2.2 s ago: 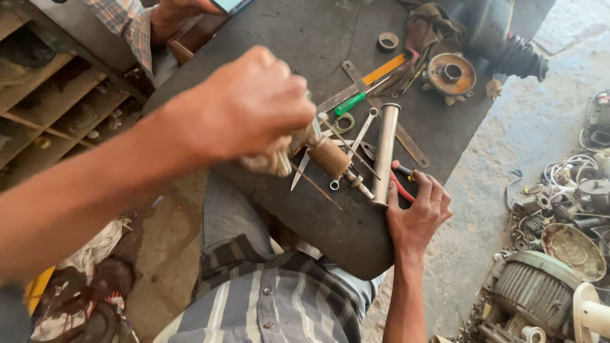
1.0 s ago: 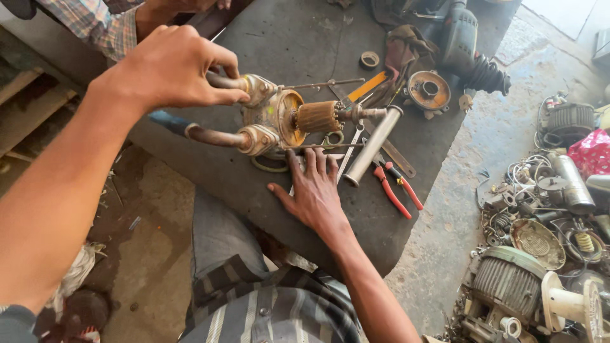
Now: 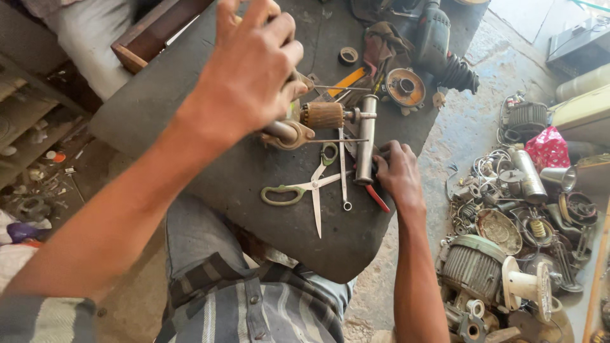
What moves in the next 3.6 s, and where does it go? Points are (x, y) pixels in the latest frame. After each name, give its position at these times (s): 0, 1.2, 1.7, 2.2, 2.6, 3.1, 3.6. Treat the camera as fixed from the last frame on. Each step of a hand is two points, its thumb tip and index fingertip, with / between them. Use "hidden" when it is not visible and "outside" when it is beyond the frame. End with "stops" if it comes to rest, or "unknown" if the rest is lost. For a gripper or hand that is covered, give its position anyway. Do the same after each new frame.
rusty pump assembly with rotor and pipes: (294, 119) (287, 106) (288, 106) (286, 113) (282, 110) (291, 134) (287, 135)
long rusty steel ruler: (352, 145) (404, 182) (421, 200) (419, 180) (417, 135) (324, 185) (313, 184)
red-handled pliers: (376, 191) (365, 182) stops
left hand: (304, 88)/(291, 64) (293, 51)/(294, 52) (309, 61)/(292, 44) (308, 65)/(289, 60) (298, 65)/(285, 39) (310, 100)/(294, 79) (306, 98)/(286, 74)
right hand: (377, 157)/(384, 149) (440, 194)/(433, 189) (429, 268)/(429, 255) (397, 196)/(403, 195) (381, 163)/(386, 163) (325, 246)/(334, 233) (299, 236)/(320, 195)

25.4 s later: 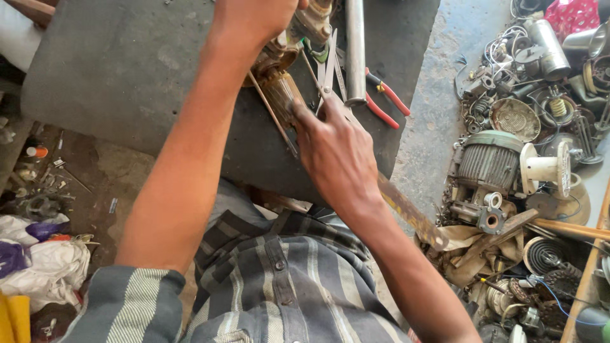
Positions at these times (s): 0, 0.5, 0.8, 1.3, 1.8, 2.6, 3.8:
rusty pump assembly with rotor and pipes: hidden hidden hidden (294, 39) (289, 39) (298, 28) (306, 31)

